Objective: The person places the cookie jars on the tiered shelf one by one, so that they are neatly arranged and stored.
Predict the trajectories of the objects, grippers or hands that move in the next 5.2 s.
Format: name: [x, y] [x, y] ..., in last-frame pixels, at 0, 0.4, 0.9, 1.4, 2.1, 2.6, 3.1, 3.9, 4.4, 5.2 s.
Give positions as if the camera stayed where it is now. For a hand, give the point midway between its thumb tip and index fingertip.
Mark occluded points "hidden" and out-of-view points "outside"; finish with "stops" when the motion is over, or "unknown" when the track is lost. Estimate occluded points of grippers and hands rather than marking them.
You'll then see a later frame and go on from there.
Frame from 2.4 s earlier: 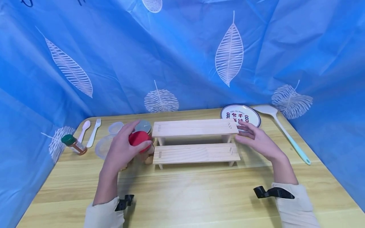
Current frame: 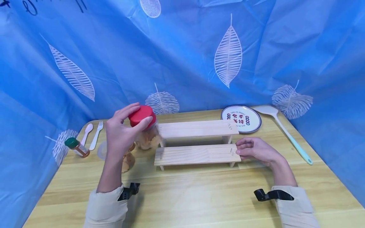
cookie jar with red lid: [145, 128] [154, 124] [166, 119] [178, 118] [196, 116] [207, 115] [214, 113] stops
left hand: [143, 111] [153, 109] [164, 106] [177, 104] [198, 102] [210, 102] [218, 99] [213, 99] [198, 104] [158, 109]

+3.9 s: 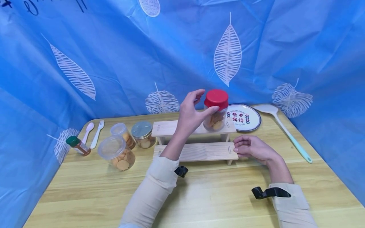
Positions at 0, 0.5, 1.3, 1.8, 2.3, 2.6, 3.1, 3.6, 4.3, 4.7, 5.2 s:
large clear-lidded cookie jar: [117, 153] [117, 153] [117, 153] [117, 153] [117, 153] [117, 153] [117, 153] [117, 153] [118, 153] [119, 148] [123, 132]
left hand: [212, 98] [197, 102] [158, 108] [136, 112] [125, 120] [121, 128] [112, 139] [108, 146] [109, 145] [107, 138] [112, 124]

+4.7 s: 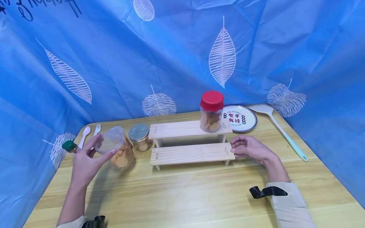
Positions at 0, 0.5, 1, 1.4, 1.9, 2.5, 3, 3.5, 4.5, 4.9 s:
large clear-lidded cookie jar: [115, 151] [119, 135] [137, 128] [148, 122] [157, 119] [165, 115] stops
left hand: [104, 141] [108, 127] [128, 120] [140, 114] [151, 109] [161, 105] [160, 106] [141, 115] [137, 132] [140, 131]

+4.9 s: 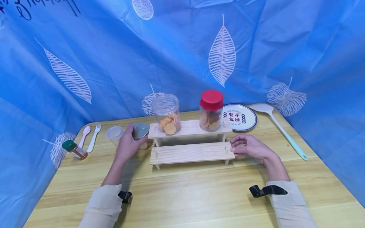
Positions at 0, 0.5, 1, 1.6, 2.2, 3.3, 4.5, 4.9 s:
cookie jar with metal lid: [141, 136] [142, 135] [143, 137] [141, 141] [137, 147] [154, 150] [198, 145] [204, 144]
left hand: [139, 131] [141, 133] [140, 132] [139, 136] [133, 142] [151, 145] [200, 142] [207, 141]

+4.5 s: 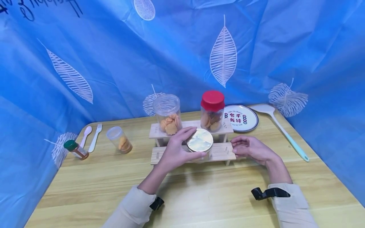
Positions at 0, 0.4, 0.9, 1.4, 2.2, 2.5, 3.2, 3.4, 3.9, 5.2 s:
cookie jar with metal lid: [200, 145] [205, 145] [212, 146] [212, 146] [207, 146] stops
small clear cookie jar: [120, 140] [120, 140] [120, 140] [120, 140] [120, 140] [120, 140] [120, 140] [120, 140] [118, 144] [134, 152]
two-tier wooden shelf: [192, 142] [192, 142] [192, 142] [192, 142] [192, 142] [191, 142] [189, 142] [188, 142] [186, 141] [185, 140]
left hand: [201, 142] [208, 141] [214, 143] [215, 143] [161, 142] [119, 131] [109, 132] [111, 132] [114, 133] [132, 133]
right hand: [233, 148] [233, 148] [233, 148] [233, 148] [232, 146] [232, 146] [230, 146] [229, 145] [227, 145] [225, 143]

